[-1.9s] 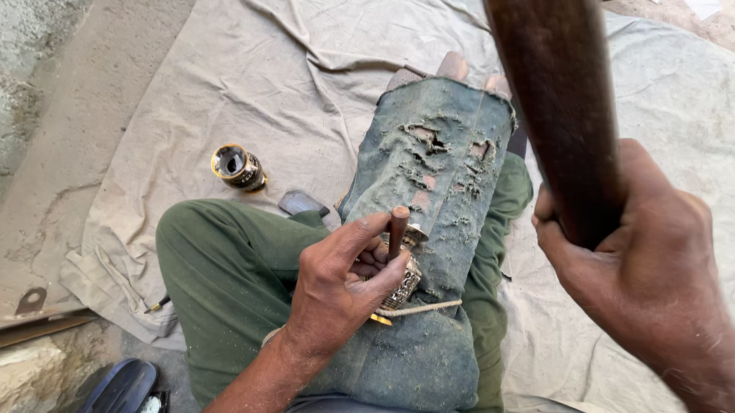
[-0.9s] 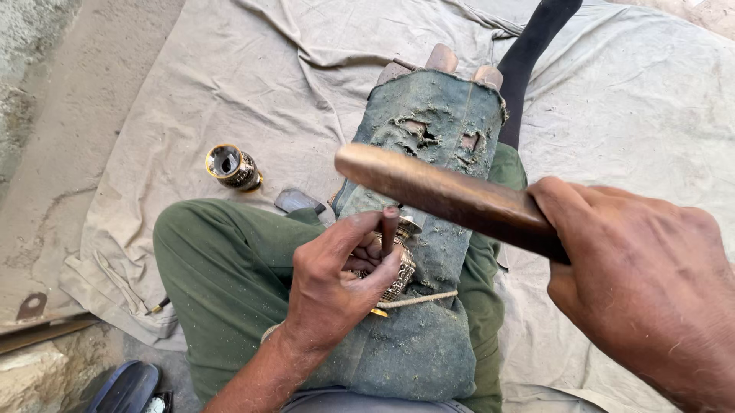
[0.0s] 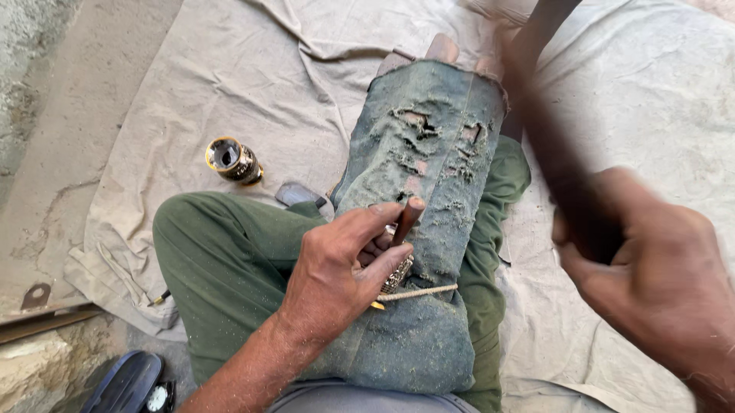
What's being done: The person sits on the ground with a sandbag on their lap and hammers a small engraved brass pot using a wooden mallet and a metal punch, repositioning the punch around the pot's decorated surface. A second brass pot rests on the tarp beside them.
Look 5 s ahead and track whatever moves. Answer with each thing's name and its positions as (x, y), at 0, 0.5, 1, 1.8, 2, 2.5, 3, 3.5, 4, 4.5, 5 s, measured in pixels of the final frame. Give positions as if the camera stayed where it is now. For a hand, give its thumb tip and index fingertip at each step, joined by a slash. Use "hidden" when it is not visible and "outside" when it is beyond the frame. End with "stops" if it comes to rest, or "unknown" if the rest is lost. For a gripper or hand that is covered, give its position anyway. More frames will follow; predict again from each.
dark wooden mallet stick: (554, 143) (673, 121) (487, 153) (474, 129) (472, 95) (474, 115) (480, 182) (576, 78) (469, 126) (600, 147) (645, 215)
rusty metal punch: (405, 223) (376, 213) (376, 222) (378, 211) (377, 210) (382, 210) (384, 210) (386, 211) (384, 209) (388, 194) (421, 211)
left hand: (406, 254)/(400, 208) (391, 238)/(377, 197) (393, 237)/(374, 201) (398, 231)/(380, 204) (398, 230)/(382, 199) (399, 230)/(385, 190) (403, 230)/(385, 200) (403, 230)/(389, 193) (397, 230)/(387, 192) (402, 225)/(390, 167) (416, 248)/(427, 191)
right hand: (562, 241)/(568, 214) (552, 232)/(571, 202) (596, 223)/(594, 163) (602, 226)/(597, 171) (604, 221)/(597, 177) (600, 214)/(589, 173) (598, 220)/(583, 184) (590, 195)/(589, 154) (576, 192)/(570, 148) (580, 245)/(631, 181) (579, 304)/(608, 277)

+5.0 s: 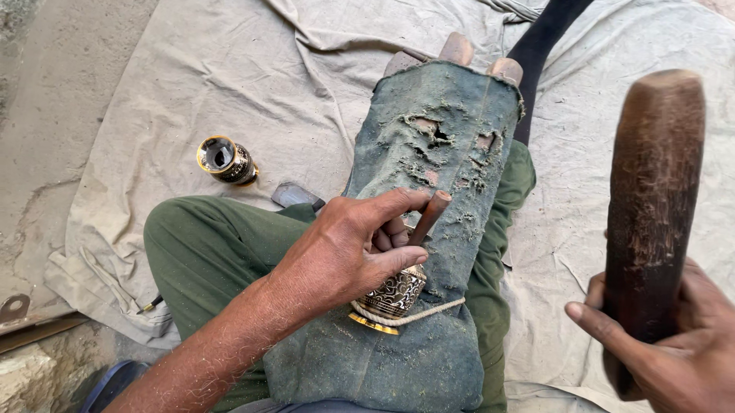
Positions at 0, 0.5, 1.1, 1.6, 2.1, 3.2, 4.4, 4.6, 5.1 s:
dark wooden mallet stick: (651, 224) (694, 243) (639, 253) (721, 288) (669, 257) (662, 266) (612, 289) (732, 309) (702, 197)
rusty metal punch: (427, 220) (432, 226) (443, 236) (439, 235) (449, 244) (456, 249) (458, 258) (444, 224) (444, 223)
left hand: (422, 259)/(434, 200) (428, 269)/(438, 208) (437, 272)/(465, 216) (433, 276)/(446, 218) (439, 279)/(459, 217) (441, 279)/(475, 229) (446, 283)/(479, 240) (435, 263)/(452, 208) (432, 264)/(449, 210)
right hand: (580, 311)/(611, 285) (592, 314)/(613, 308) (614, 314)/(648, 250) (632, 298)/(647, 308) (631, 324)/(651, 295) (626, 346)/(657, 320) (623, 326)/(651, 296) (637, 318)/(655, 296) (628, 293)/(656, 266)

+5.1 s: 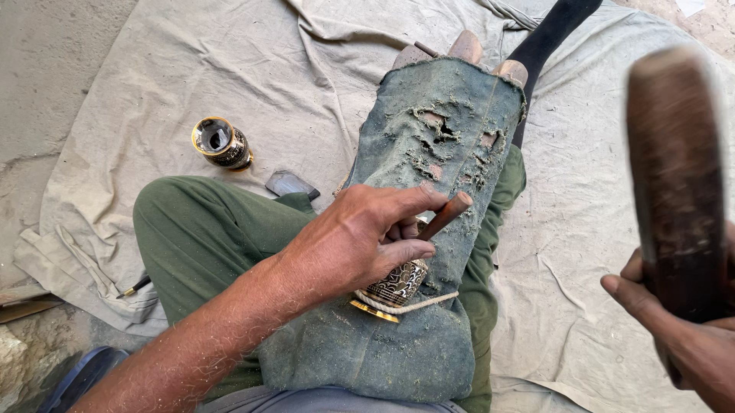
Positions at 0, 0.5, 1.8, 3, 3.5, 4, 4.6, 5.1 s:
dark wooden mallet stick: (678, 206) (633, 149) (507, 244) (639, 223) (633, 244) (677, 244) (556, 269) (679, 325)
rusty metal punch: (442, 218) (423, 215) (430, 251) (436, 248) (441, 249) (442, 251) (444, 260) (445, 262)
left hand: (428, 258)/(448, 205) (424, 252)/(428, 194) (413, 278)/(428, 236) (422, 274)/(440, 227) (427, 274)/(441, 228) (427, 272)/(446, 229) (428, 282)/(457, 241) (428, 295)/(465, 246)
right hand: (606, 294)/(633, 269) (588, 257)/(611, 194) (550, 303)/(554, 258) (576, 295)/(603, 251) (601, 317)/(619, 279) (614, 321)/(612, 284) (616, 340)/(616, 301) (594, 336)/(622, 310)

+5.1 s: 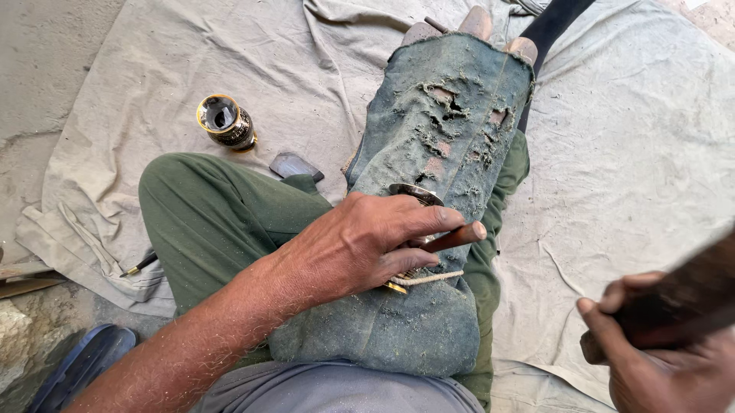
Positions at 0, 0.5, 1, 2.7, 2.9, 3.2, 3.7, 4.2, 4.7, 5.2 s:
dark wooden mallet stick: (678, 304) (574, 290) (677, 258) (582, 168) (525, 204) (506, 182) (626, 143) (689, 185) (576, 189) (547, 200)
rusty metal punch: (450, 240) (466, 256) (451, 228) (389, 196) (406, 211) (390, 199) (406, 198) (396, 195) (397, 197) (400, 205)
left hand: (433, 272)/(471, 223) (442, 270)/(476, 243) (436, 262)/(467, 206) (410, 220)/(387, 192) (421, 223)/(412, 195) (408, 223)/(396, 176) (415, 226)/(411, 177) (411, 225)/(399, 176) (414, 231)/(398, 187) (419, 232)/(402, 198)
right hand: (594, 317)/(622, 291) (572, 326)/(594, 309) (578, 316)/(598, 299) (633, 225)/(666, 178) (676, 258)/(634, 203) (634, 230)/(612, 179) (632, 199)/(640, 150) (603, 243)/(651, 176) (644, 231)/(639, 168) (628, 231)/(625, 170)

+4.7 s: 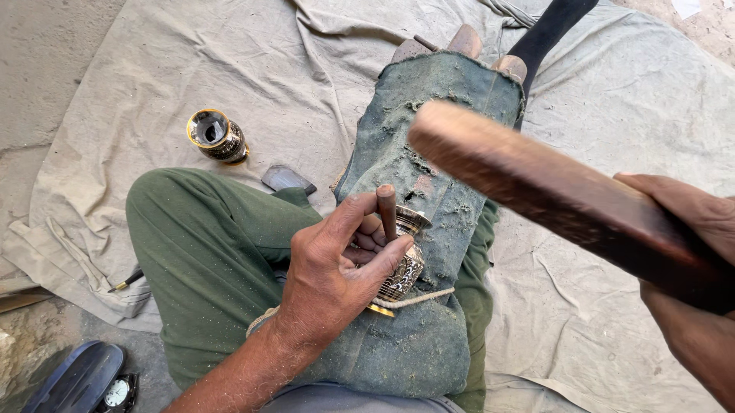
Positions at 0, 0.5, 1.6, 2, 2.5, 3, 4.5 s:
dark wooden mallet stick: (568, 204) (540, 214) (673, 250) (599, 301) (581, 320) (464, 306) (588, 310)
rusty metal punch: (388, 213) (391, 221) (439, 231) (445, 241) (327, 216) (333, 223) (430, 213)
left hand: (406, 247)/(389, 203) (411, 248)/(393, 214) (426, 270)/(446, 213) (424, 274)/(446, 220) (353, 245)/(337, 191) (345, 256)/(339, 225) (423, 251)/(439, 199)
right hand: (636, 248)/(630, 185) (620, 248)/(616, 186) (593, 335)/(618, 312) (605, 337)/(635, 298) (513, 345)/(555, 303) (470, 341)/(477, 326) (507, 355)/(533, 306)

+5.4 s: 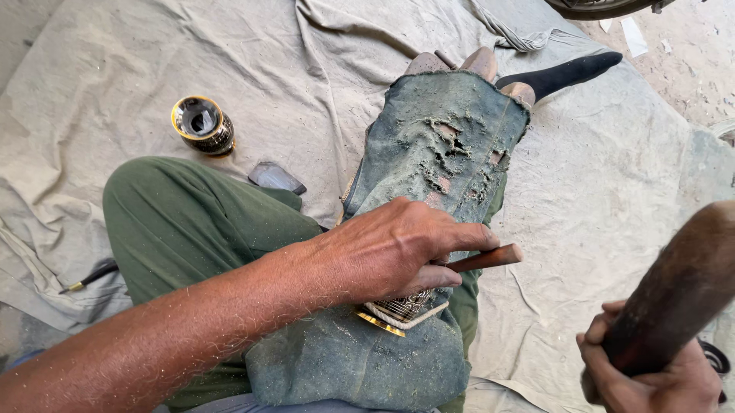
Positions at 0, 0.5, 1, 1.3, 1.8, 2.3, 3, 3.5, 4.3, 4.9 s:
dark wooden mallet stick: (672, 293) (646, 321) (613, 325) (699, 360) (705, 383) (652, 373) (614, 367) (596, 353) (496, 331) (466, 297)
rusty metal punch: (480, 260) (492, 271) (498, 282) (497, 286) (498, 292) (498, 300) (495, 307) (483, 279) (464, 288) (382, 245)
left hand: (459, 286)/(496, 246) (463, 305)/(516, 256) (461, 311)/(514, 270) (459, 312)/(518, 275) (458, 315)/(523, 283) (455, 320)/(519, 293) (453, 321)/(524, 299) (447, 307)/(498, 273) (429, 303)/(479, 282) (370, 280)/(386, 232)
right hand: (590, 339)/(606, 316) (594, 354)/(606, 341) (598, 361)/(613, 347) (589, 355)/(611, 354) (581, 374)/(599, 364) (581, 377)/(597, 381) (587, 376)/(603, 388) (521, 387)/(541, 368) (491, 382)/(500, 363) (420, 348)/(426, 305)

